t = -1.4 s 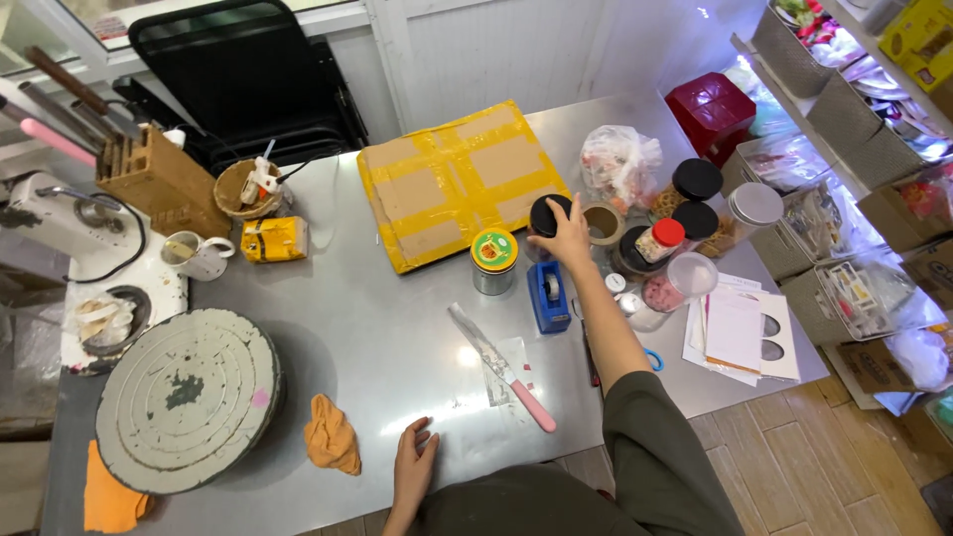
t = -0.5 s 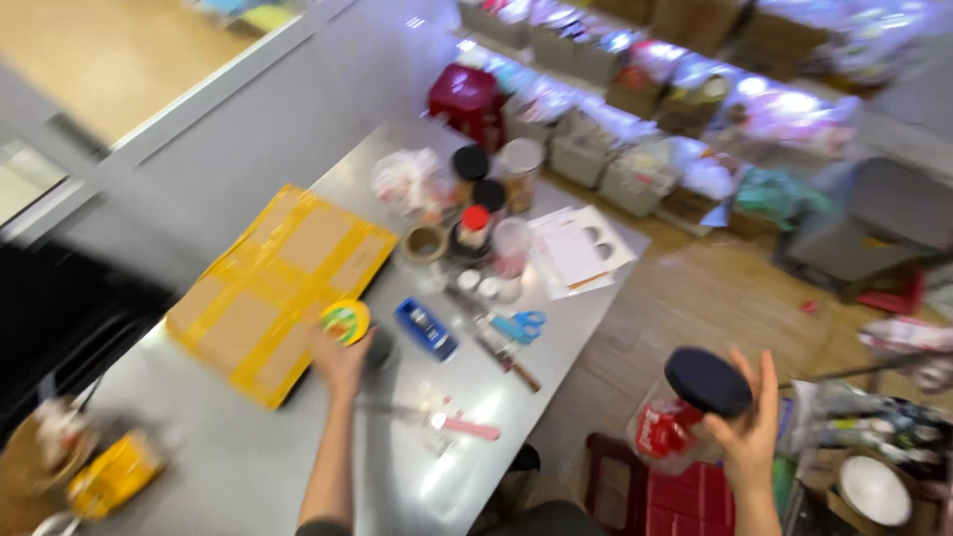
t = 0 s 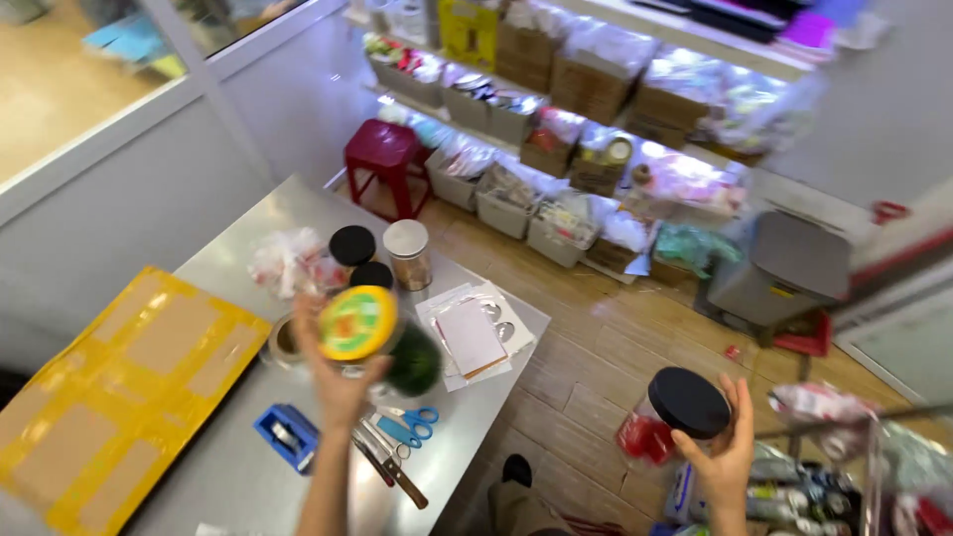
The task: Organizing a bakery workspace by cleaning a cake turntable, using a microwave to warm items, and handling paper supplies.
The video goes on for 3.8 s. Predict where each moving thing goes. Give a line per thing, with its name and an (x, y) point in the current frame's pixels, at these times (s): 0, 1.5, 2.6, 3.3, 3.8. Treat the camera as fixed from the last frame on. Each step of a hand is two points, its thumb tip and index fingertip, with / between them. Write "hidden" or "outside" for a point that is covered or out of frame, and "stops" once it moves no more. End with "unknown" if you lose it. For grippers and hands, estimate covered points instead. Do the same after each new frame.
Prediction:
clear jar with black lid and red contents: (673, 417) (205, 402) hidden hidden hidden
green jar with yellow lid: (378, 338) (151, 514) hidden hidden hidden
left hand: (391, 361)/(298, 300) (181, 506)/outside outside outside unknown
right hand: (675, 432)/(741, 381) (262, 430)/(244, 396) outside outside outside

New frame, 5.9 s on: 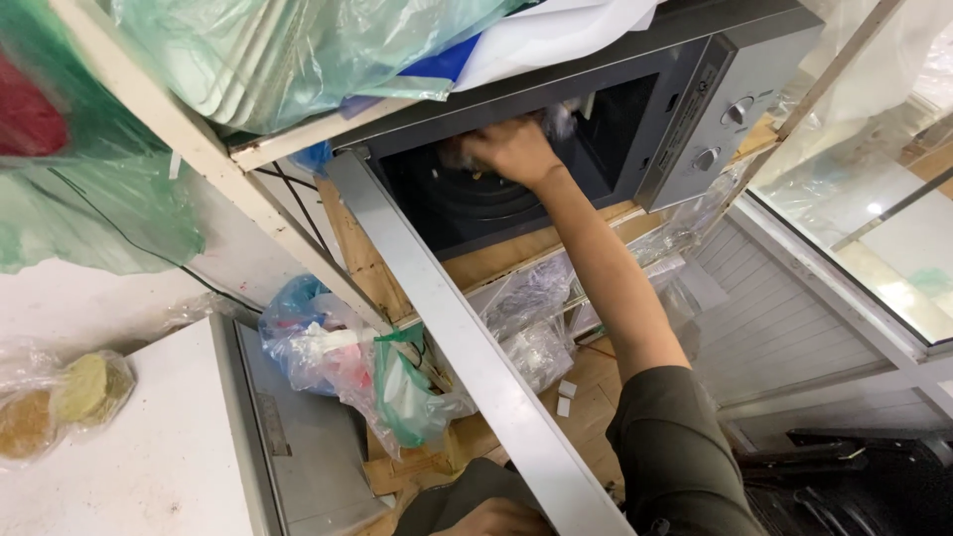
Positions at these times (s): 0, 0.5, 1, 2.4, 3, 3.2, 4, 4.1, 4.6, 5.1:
microwave timer knob: (706, 158) (706, 158) (706, 158) (702, 186) (706, 186) (742, 139) stops
right hand: (483, 141)/(468, 136) (534, 102)/(551, 79) (502, 185)/(514, 129) (712, 184)/(694, 202) (702, 192)/(712, 208) (709, 219)/(707, 228) (709, 169)/(723, 173) (712, 160)/(729, 178) (671, 262)/(658, 272) (594, 429)/(591, 432)

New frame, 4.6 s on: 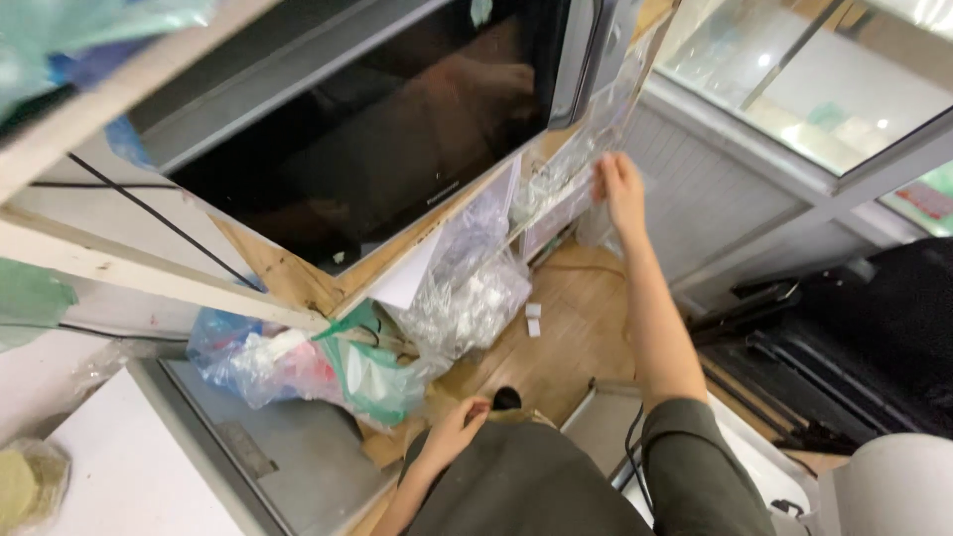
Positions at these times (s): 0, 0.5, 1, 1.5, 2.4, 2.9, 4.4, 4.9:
clear plastic bag of cake boards: (484, 302) (484, 302) (518, 329) (575, 353) (718, 502) (723, 515) (539, 360) (551, 352)
white square cake board: hidden hidden hidden (576, 350) (697, 443) (708, 447) hidden hidden
left hand: (484, 416)/(486, 404) (522, 368)/(520, 361) (524, 405)/(523, 397) (535, 422)/(537, 416) outside/(657, 533) (606, 493)/(597, 465) unknown
right hand: (605, 161)/(596, 175) (577, 343)/(575, 347) (543, 345)/(548, 350) (585, 389)/(579, 386) outside/(671, 528) outside/(703, 520) (557, 309)/(551, 300) (570, 330)/(562, 335)

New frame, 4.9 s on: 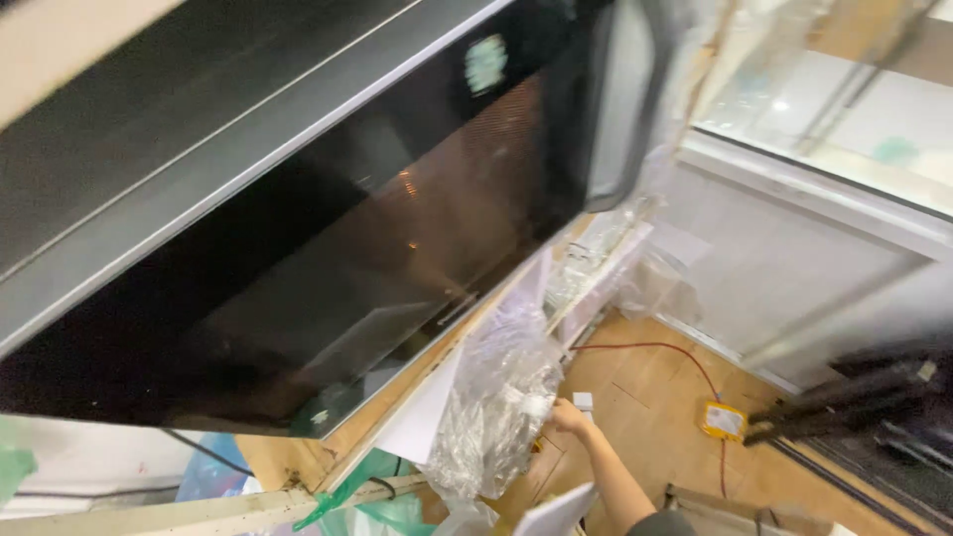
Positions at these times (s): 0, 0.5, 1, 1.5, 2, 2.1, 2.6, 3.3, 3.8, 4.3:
clear plastic bag of cake boards: (509, 429) (500, 392) stops
white square cake board: hidden (529, 532) outside outside outside outside outside outside outside outside
right hand: (540, 394)/(537, 398) outside outside outside outside outside outside unknown

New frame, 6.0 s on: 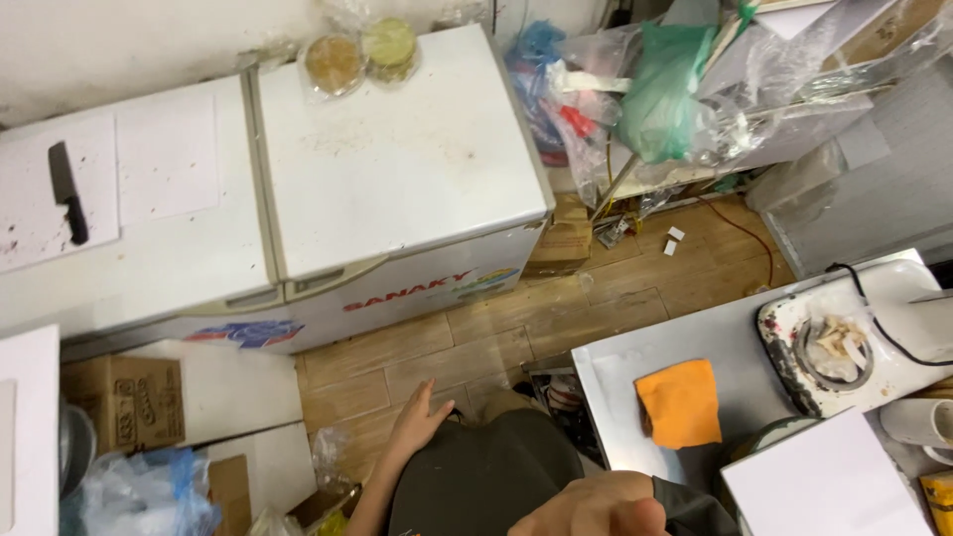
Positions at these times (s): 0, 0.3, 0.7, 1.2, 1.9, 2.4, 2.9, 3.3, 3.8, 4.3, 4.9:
folded orange cloth: (679, 404) (679, 404) (679, 404) (678, 415) (699, 389) (691, 377) stops
left hand: (452, 402)/(430, 378) (483, 370)/(462, 342) (549, 372)/(555, 341) (597, 402)/(614, 381) (684, 434)/(718, 420) (675, 468)/(693, 425) (643, 479)/(666, 446) (614, 478)/(642, 453) (614, 481)/(638, 461) (614, 483)/(639, 462) (630, 496)/(653, 474)
right hand: (649, 506)/(624, 534) (679, 498)/(635, 532) (551, 357)/(558, 316) (655, 411)/(668, 416) outside outside outside outside outside outside outside

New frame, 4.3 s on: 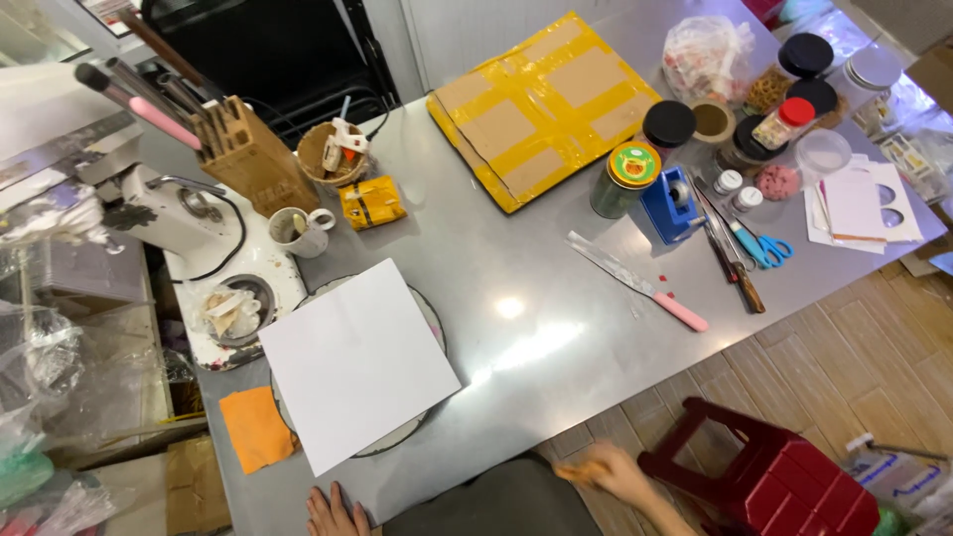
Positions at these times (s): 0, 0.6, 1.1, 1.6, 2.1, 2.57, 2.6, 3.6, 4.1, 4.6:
crumpled orange rag: (581, 471) (504, 242) (467, 172) (593, 421) (534, 304) (437, 402) (422, 416) outside (224, 534) (251, 501)
right hand: (587, 470)/(583, 464) (504, 247)/(505, 232) (455, 182)/(463, 172) (582, 427)/(609, 429) (538, 304)/(533, 285) (436, 409)/(420, 401) (430, 434)/(413, 427) outside outside (457, 503)/(463, 488)

